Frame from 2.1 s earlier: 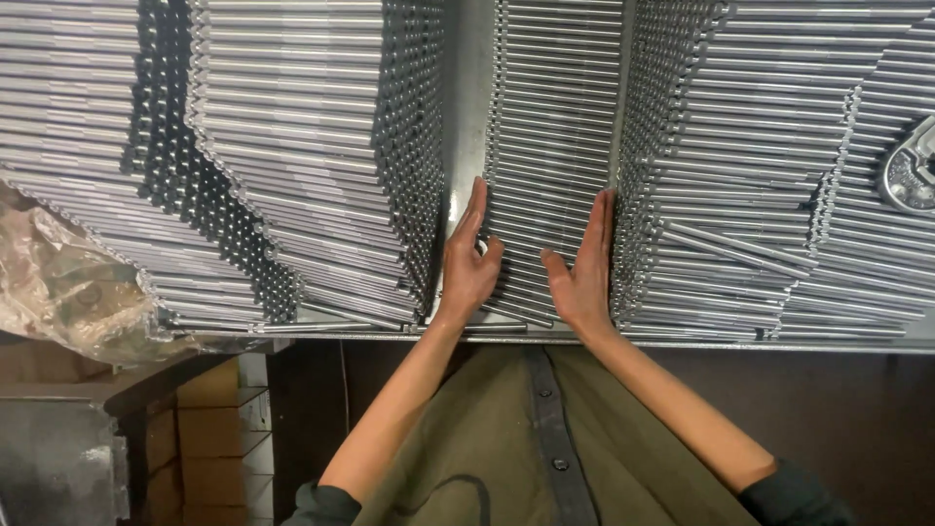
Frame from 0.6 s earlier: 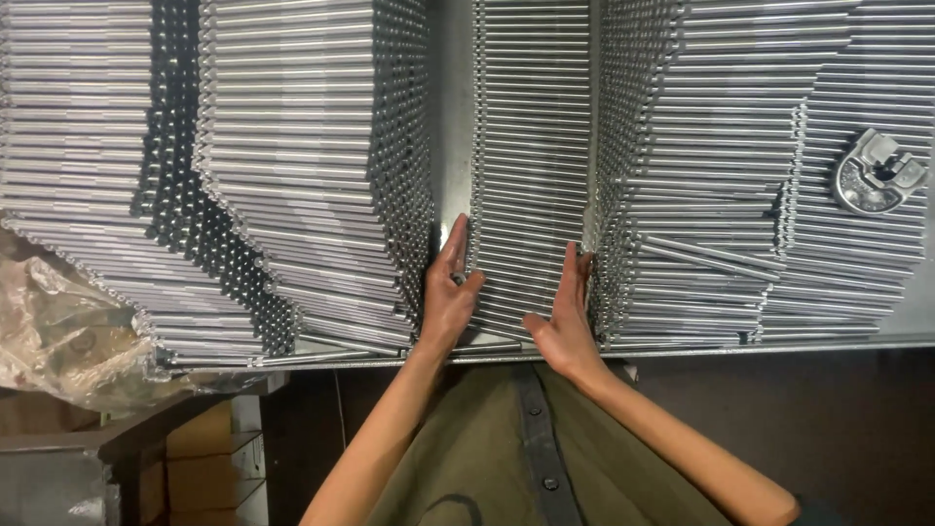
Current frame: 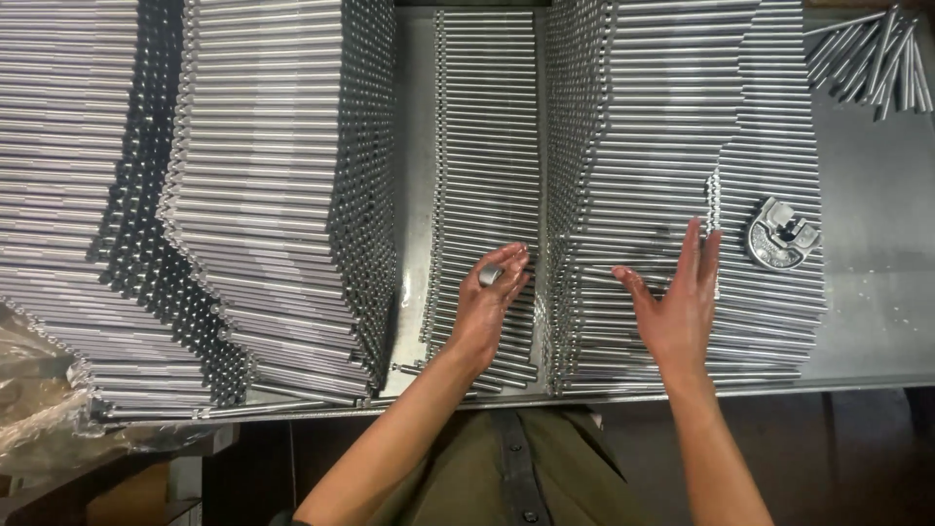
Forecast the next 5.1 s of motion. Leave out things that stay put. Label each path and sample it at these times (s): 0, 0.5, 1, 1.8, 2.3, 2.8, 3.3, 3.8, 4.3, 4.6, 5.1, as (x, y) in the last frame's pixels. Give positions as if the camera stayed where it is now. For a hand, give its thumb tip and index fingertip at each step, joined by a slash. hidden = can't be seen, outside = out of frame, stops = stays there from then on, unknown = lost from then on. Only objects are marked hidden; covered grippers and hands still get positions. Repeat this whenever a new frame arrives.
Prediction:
bunch of steel rods: (618, 283) (596, 266) (625, 234) (668, 222) (513, 323) (493, 319) (482, 288) (477, 341) (473, 307) (485, 326) (477, 321)
small cylindrical metal gauge: (491, 275) (522, 243) (585, 233) (442, 333) hidden hidden hidden hidden hidden hidden hidden
left hand: (522, 263)/(519, 247) (543, 232)/(550, 218) (640, 211)/(633, 198) (428, 296)/(451, 319) (446, 279)/(468, 314) (422, 271)/(455, 304) (401, 274)/(428, 267) (419, 283)/(442, 312) (391, 295)/(426, 296) (403, 278)/(434, 312) (399, 293)/(430, 310)
right hand: (614, 271)/(693, 218) (582, 295)/(636, 233) (622, 245)/(639, 216) (629, 224)/(632, 214) (489, 361)/(498, 369) (502, 347)/(494, 328) (510, 308)/(488, 282) (465, 378)/(475, 388) (504, 319)/(472, 296) (469, 367)/(479, 362) (505, 343)/(483, 312)

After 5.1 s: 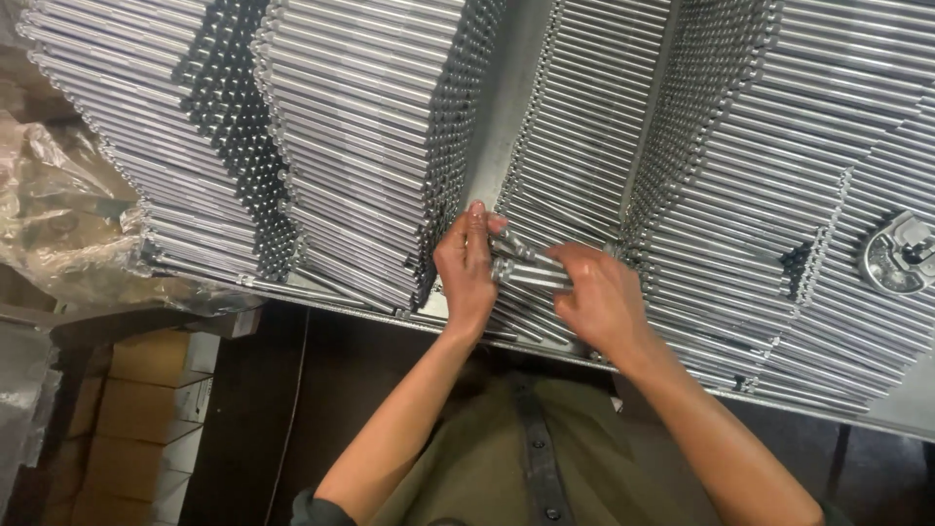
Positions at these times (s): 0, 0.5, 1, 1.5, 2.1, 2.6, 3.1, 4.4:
bunch of steel rods: (532, 267) (519, 273) (534, 287) (538, 287) (529, 268) (540, 273) (535, 277) (525, 294)
left hand: (477, 204)/(502, 232) (504, 211)/(514, 256) (486, 206)/(503, 249) (431, 209)/(499, 251) (451, 210)/(510, 249) (468, 227)/(493, 257) (460, 225)/(487, 252) (490, 227)/(506, 271)
right hand: (562, 294)/(546, 256) (526, 302)/(519, 278) (521, 319)/(525, 323) (508, 301)/(514, 301) (508, 287)/(510, 291) (532, 292)/(539, 306) (533, 299)/(523, 291) (531, 312)/(525, 302)

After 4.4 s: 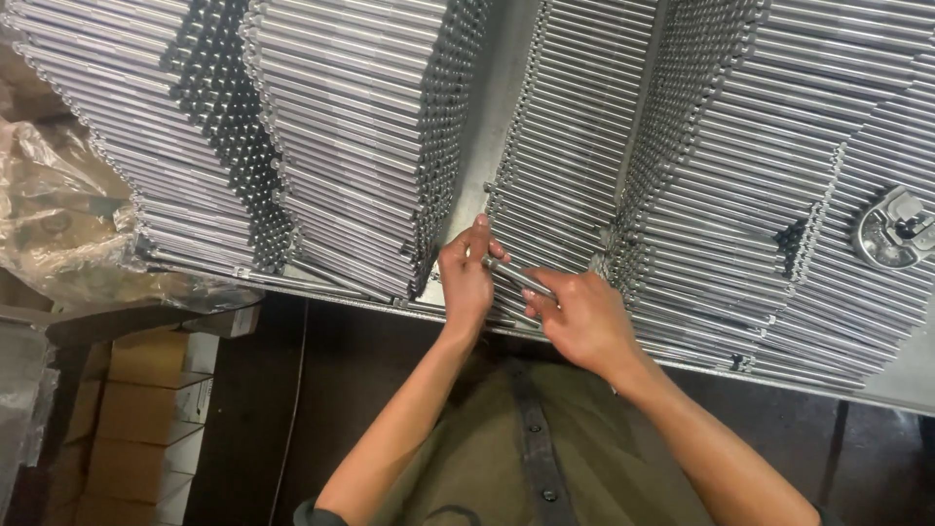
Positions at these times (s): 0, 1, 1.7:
bunch of steel rods: (522, 279) (507, 262) (535, 278)
right hand: (527, 296)/(521, 287) (531, 288)/(504, 268) (589, 323)/(563, 292)

